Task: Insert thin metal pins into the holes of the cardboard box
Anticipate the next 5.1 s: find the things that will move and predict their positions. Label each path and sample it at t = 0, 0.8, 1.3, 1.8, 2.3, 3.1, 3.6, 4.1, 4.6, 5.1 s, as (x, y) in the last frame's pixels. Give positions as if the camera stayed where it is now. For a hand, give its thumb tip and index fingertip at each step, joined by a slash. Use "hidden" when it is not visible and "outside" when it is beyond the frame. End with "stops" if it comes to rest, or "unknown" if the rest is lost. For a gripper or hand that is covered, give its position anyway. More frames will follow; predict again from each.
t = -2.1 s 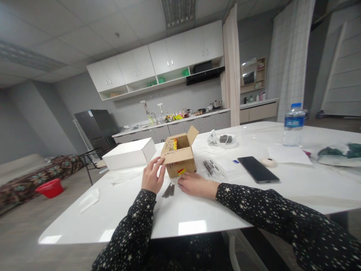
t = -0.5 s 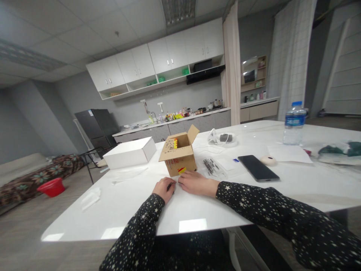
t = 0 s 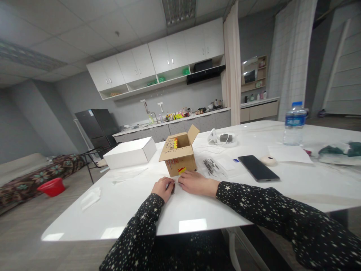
left hand: (171, 183)/(175, 183) (167, 183)/(167, 185) (166, 183)/(167, 184) (165, 183)/(165, 185) (164, 183)/(163, 185) (164, 181)/(162, 184) (169, 182)/(168, 183) (166, 182)/(168, 184) (165, 183)/(165, 185) (166, 183)/(165, 186)

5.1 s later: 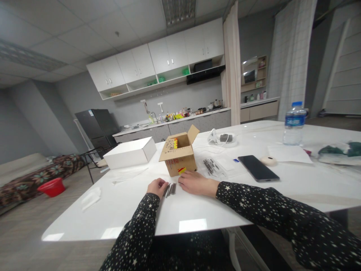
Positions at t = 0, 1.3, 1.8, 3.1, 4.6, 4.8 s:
thin metal pin: (167, 187) (167, 188) (167, 188) (161, 177) (152, 148) (161, 141)
left hand: (166, 183)/(165, 186) (166, 182)/(165, 186) (166, 185)/(166, 188) (159, 179)/(160, 182) (152, 149)/(154, 146) (162, 143)/(164, 142)

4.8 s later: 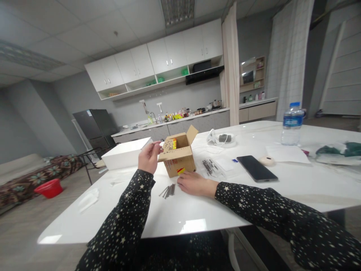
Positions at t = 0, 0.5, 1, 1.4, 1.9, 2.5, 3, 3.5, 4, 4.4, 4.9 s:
thin metal pin: (158, 142) (165, 143) (167, 143) (167, 143) (168, 144) (170, 145) hidden hidden hidden hidden hidden
left hand: (159, 144)/(161, 143) (168, 143)/(169, 145) (169, 144)/(170, 148) (168, 144)/(167, 138) (170, 145)/(170, 140) (173, 150)/(171, 143) (173, 150)/(172, 143) (174, 152)/(172, 145) (175, 153)/(174, 149) (165, 153)/(167, 147) (159, 174)/(160, 174)

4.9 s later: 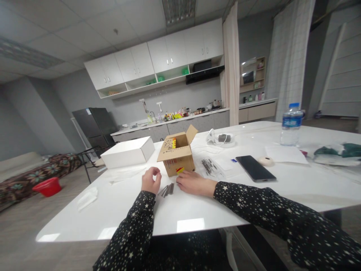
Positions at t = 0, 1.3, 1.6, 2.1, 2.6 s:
thin metal pin: (162, 190) (163, 191) (163, 189) (163, 189) (161, 183)
left hand: (159, 173)/(160, 173) (161, 187)/(161, 188) (162, 185)/(161, 187) (162, 185)/(162, 186) (159, 182)/(160, 184)

